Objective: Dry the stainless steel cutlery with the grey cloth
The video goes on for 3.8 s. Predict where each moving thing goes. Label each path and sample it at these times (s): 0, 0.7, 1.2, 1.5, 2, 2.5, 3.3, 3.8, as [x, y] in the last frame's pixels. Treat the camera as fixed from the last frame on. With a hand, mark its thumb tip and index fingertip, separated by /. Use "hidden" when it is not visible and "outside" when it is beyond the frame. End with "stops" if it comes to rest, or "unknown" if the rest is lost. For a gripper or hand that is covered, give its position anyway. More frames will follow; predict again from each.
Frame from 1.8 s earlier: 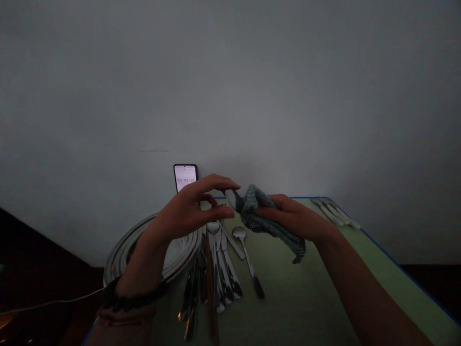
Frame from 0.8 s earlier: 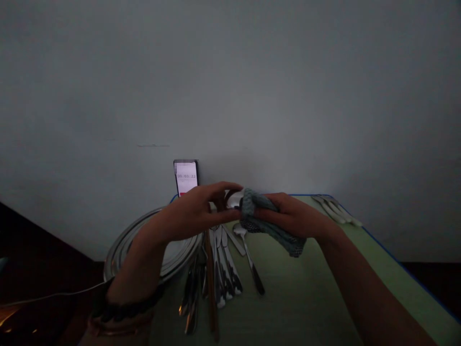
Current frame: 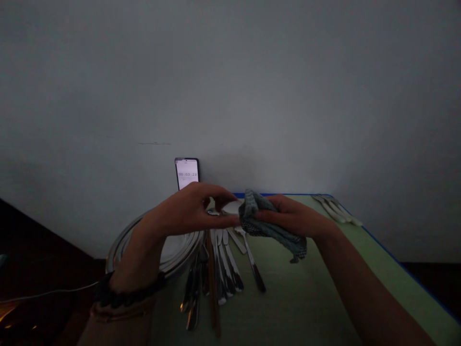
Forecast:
grey cloth: [271, 225] [280, 225] [265, 228] [274, 221] [273, 226] [259, 226] [264, 231] [283, 224]
steel spoon: [236, 209] [244, 207] [233, 214] [239, 203] [239, 206] [233, 203] [239, 193] [243, 187]
left hand: [238, 220]/[238, 205] [230, 200]/[226, 210] [237, 201]/[228, 221] [212, 193]/[211, 209] [217, 209]/[218, 212] [231, 211]/[232, 213] [235, 217]/[242, 211] [220, 175]/[219, 185]
right hand: [254, 217]/[248, 222] [263, 219]/[260, 223] [250, 220]/[246, 222] [262, 216]/[258, 217] [255, 217]/[252, 219] [246, 214]/[245, 216] [248, 214]/[249, 216] [261, 202]/[264, 210]

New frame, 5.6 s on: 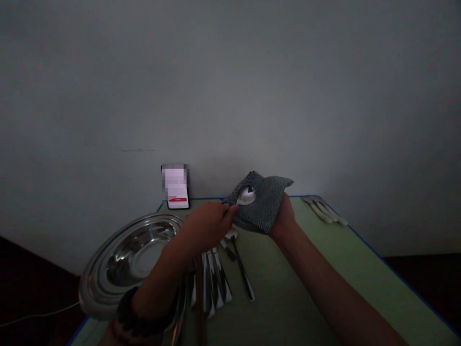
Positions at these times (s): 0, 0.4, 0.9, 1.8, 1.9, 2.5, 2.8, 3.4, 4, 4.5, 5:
grey cloth: [262, 203] [242, 204] [247, 200] [250, 214] [252, 217] [249, 219] [253, 226] [257, 245] [258, 191] [262, 218] [258, 190]
steel spoon: [239, 202] [235, 202] [230, 203] [219, 206] [222, 210] [222, 209] [222, 214] [228, 228] [239, 201] [229, 208] [225, 199]
left hand: [240, 207]/[228, 231] [235, 212]/[229, 231] [234, 209]/[226, 233] [212, 206]/[203, 225] [216, 208]/[206, 227] [217, 209]/[199, 227] [217, 211]/[202, 229] [222, 223]/[199, 241] [241, 202]/[238, 220] [218, 211]/[207, 230] [219, 202]/[211, 221]
right hand: [264, 180]/[253, 184] [245, 190]/[240, 185] [250, 188]/[243, 188] [246, 209]/[238, 201] [245, 210]/[240, 208] [249, 216]/[237, 212] [244, 215]/[240, 219] [251, 241]/[235, 239] [266, 176]/[257, 182] [255, 212]/[248, 210] [251, 184]/[250, 184]

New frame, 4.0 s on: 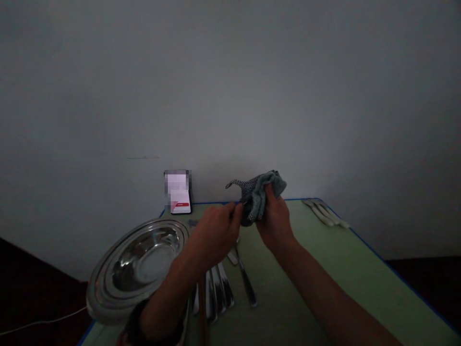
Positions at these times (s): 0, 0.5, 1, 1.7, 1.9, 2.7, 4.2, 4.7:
grey cloth: [259, 195] [263, 222] [259, 195] [271, 186] [279, 184] [274, 187] [264, 235] [266, 217]
steel spoon: [241, 206] [231, 212] [228, 204] [247, 214] [252, 219] [248, 222] [230, 208] [230, 200]
left hand: [243, 207]/[240, 224] [221, 216]/[210, 234] [222, 208]/[214, 226] [240, 225]/[243, 237] [244, 236]/[241, 243] [245, 239]/[241, 257] [227, 200]/[225, 210] [198, 186]/[206, 195]
right hand: [267, 181]/[259, 186] [257, 216]/[250, 214] [252, 189]/[251, 189] [278, 171]/[274, 172] [290, 168]/[283, 169] [285, 172]/[277, 175] [246, 225]/[249, 232] [257, 210]/[254, 213]

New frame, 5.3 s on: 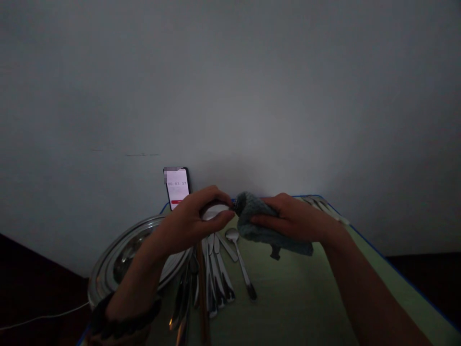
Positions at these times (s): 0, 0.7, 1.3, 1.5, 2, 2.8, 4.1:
grey cloth: [269, 227] [271, 230] [280, 225] [273, 231] [282, 227] [264, 230] [272, 227]
steel spoon: [225, 209] [236, 217] [238, 217] [234, 218] [238, 216] [232, 218] [235, 215]
left hand: [233, 215]/[232, 210] [240, 235]/[241, 219] [220, 228]/[218, 213] [234, 230]/[235, 214] [222, 221]/[222, 212] [233, 215]/[228, 230] [217, 210]/[215, 223]
right hand: [252, 221]/[252, 225] [251, 226]/[256, 234] [262, 220]/[266, 228] [253, 226]/[257, 233] [261, 223]/[264, 229] [245, 224]/[246, 228] [254, 218]/[262, 226]

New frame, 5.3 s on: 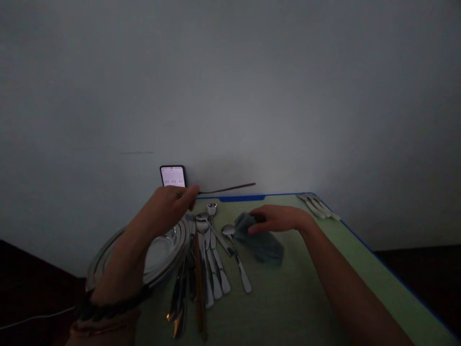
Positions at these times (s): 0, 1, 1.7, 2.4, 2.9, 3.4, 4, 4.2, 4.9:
grey cloth: [258, 241] [276, 250] [269, 256] [253, 243] [253, 238] [253, 240] [255, 233] stops
steel spoon: [222, 189] [318, 211] [311, 206] [299, 211] stops
steel soup spoon: [218, 232] [218, 232] [218, 232] [218, 232] [218, 232] [212, 221] [218, 229] [218, 227] [217, 221]
left hand: [197, 187]/[186, 212] [277, 230]/[272, 227] [269, 232]/[269, 230] [215, 224]/[220, 222] [227, 238]/[225, 237] [230, 238]/[222, 232] [220, 227]/[221, 229] [217, 222]/[218, 220] [220, 223]/[227, 218]
right hand: [254, 230]/[251, 223] [317, 223]/[309, 211] [314, 217]/[306, 208] [253, 243]/[245, 226] [253, 231]/[249, 222] [253, 232]/[248, 222] [255, 223]/[255, 218] stops

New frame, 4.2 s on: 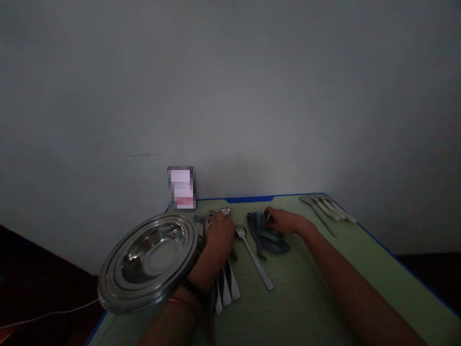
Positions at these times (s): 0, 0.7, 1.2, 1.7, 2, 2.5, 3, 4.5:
grey cloth: [266, 235] [265, 234] [280, 226] [277, 225] [271, 194] [262, 200] [270, 230] [255, 204]
round-bowled steel spoon: [254, 258] [254, 258] [255, 259] [251, 237] [247, 235] [226, 223] [224, 230] [236, 206]
steel soup spoon: [227, 229] [226, 223] [226, 240] stops
left hand: [225, 223]/[226, 221] [228, 225]/[235, 219] [249, 238]/[246, 226] [251, 221]/[254, 221] [258, 212]/[259, 216] [240, 201]/[238, 203] [233, 211]/[230, 215] [237, 209]/[234, 226]
right hand: [265, 226]/[264, 220] [265, 226]/[264, 220] [276, 217]/[277, 211] [279, 224]/[272, 215] [282, 194]/[270, 189] [270, 187]/[266, 183] [262, 207]/[257, 213] [256, 194]/[254, 199]

